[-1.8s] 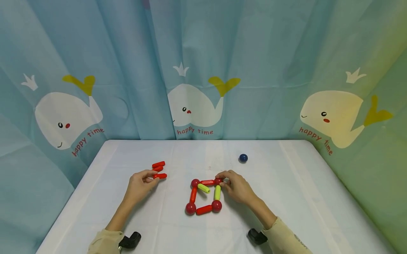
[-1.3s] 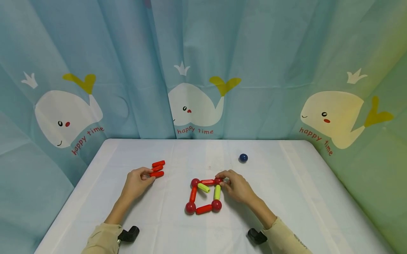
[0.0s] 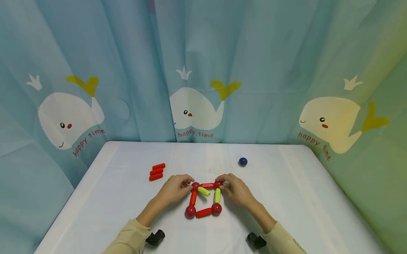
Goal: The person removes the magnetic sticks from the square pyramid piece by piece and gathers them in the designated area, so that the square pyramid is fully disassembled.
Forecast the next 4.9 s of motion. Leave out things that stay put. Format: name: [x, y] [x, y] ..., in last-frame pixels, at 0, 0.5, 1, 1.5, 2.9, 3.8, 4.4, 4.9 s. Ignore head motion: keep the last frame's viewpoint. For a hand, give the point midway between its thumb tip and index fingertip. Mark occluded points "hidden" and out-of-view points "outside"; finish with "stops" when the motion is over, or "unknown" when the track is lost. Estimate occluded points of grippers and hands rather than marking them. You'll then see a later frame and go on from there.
yellow magnetic stick: [203, 191] [203, 191] [206, 194] [207, 195] [193, 174] [172, 165] stops
red magnetic ball: [190, 212] [190, 212] [196, 217] [197, 218] [197, 231] [194, 238] stops
red magnetic stick: [193, 198] [193, 198] [197, 203] [197, 204] [196, 215] [193, 222] stops
red magnetic ball: [195, 186] [195, 186] [197, 190] [197, 190] [196, 200] [193, 206] stops
red magnetic stick: [207, 186] [207, 186] [207, 187] [208, 187] [207, 197] [205, 202] stops
magnetic stick and ball assembly: [205, 198] [206, 198] [208, 201] [209, 202] [209, 212] [206, 217] stops
left hand: [201, 185] [205, 187] [206, 191] [207, 191] [205, 201] [203, 206] stops
right hand: [226, 184] [226, 184] [218, 196] [217, 198] [204, 176] [183, 164] [188, 163] [205, 165]

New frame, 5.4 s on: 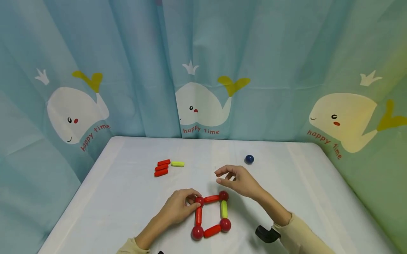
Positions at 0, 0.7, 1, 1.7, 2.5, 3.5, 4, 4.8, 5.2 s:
red magnetic ball: [198, 232] [198, 226] [198, 226] [201, 226] [204, 225] [227, 219] [228, 215] [227, 208] [227, 206]
red magnetic stick: [198, 216] [198, 211] [199, 210] [200, 211] [201, 210] [214, 211] [215, 210] [213, 206] [213, 206]
red magnetic stick: [212, 199] [210, 193] [210, 193] [210, 192] [209, 191] [205, 190] stops
magnetic stick and ball assembly: [212, 213] [211, 207] [211, 207] [212, 207] [212, 204] [216, 198] stops
left hand: [209, 202] [208, 197] [208, 197] [208, 196] [208, 197] [214, 205] [215, 208] [217, 207] [218, 207]
right hand: [224, 179] [235, 208] [234, 213] [225, 221] [210, 228] [234, 222] [234, 218] [233, 211] [234, 208]

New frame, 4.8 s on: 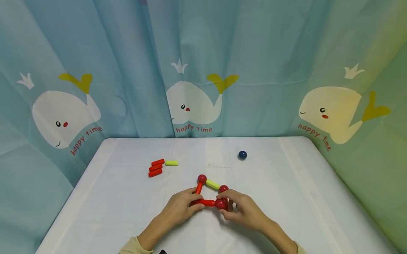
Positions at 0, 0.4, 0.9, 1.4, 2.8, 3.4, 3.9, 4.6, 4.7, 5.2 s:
red magnetic ball: [221, 204] [221, 201] [240, 188] [245, 177] [246, 162] stops
left hand: [212, 204] [213, 203] [208, 203] [209, 203] [209, 203] [208, 203] [209, 204] [207, 205] [206, 206] [203, 209]
right hand: [227, 206] [227, 204] [244, 191] [252, 178] [254, 161] [245, 177] [222, 200] [214, 204] stops

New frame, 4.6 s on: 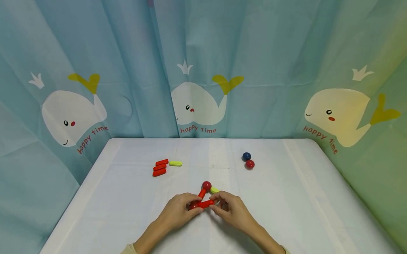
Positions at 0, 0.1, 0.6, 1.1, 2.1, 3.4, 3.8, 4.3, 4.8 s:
red magnetic stick: [206, 204] [206, 204] [207, 205] [206, 207] [228, 193] [181, 167] [177, 168] stops
left hand: [210, 206] [209, 207] [206, 210] [206, 210] [203, 210] [203, 214] stops
right hand: [218, 205] [218, 205] [217, 207] [218, 208] [238, 196] [193, 169] [190, 170] [193, 170] [206, 183]

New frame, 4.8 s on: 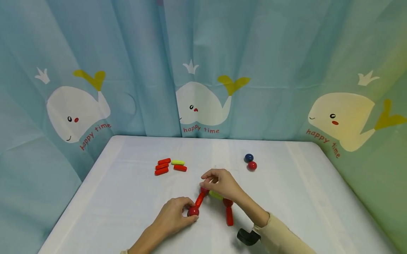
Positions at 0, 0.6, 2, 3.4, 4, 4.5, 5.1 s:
red magnetic ball: [193, 212] [203, 217] [224, 224] [228, 214] [227, 211] [255, 186] [261, 173]
red magnetic stick: [200, 200] [204, 203] [212, 214] [214, 211] [213, 210] [208, 209] [207, 210]
magnetic stick and ball assembly: [215, 195] [218, 195] [212, 195] [205, 195] [205, 195] [202, 196] [202, 197]
left hand: [205, 214] [213, 217] [214, 207] [216, 212] [215, 213] [211, 213] [211, 212]
right hand: [209, 183] [218, 217] [230, 226] [234, 216] [234, 214] [260, 188] [268, 174]

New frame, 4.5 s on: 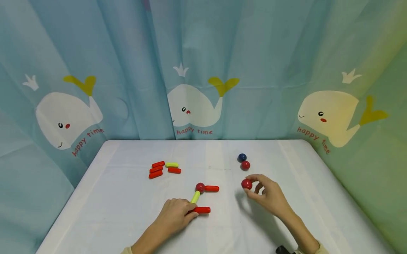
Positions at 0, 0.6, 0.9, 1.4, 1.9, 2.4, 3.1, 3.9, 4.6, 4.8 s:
red magnetic ball: [247, 184] [253, 172] stops
red magnetic stick: [202, 210] [202, 210] [202, 209] [202, 209] [202, 209] [202, 209] [202, 210] [202, 211] [216, 188] [198, 181]
left hand: [205, 213] [205, 212] [206, 212] [205, 212] [205, 212] [205, 212] [201, 212] [201, 212] [196, 212] [196, 212]
right hand: [253, 186] [261, 173] [261, 172] [262, 171] [236, 194] [214, 210] [213, 211] [214, 213] [227, 190] [211, 183]

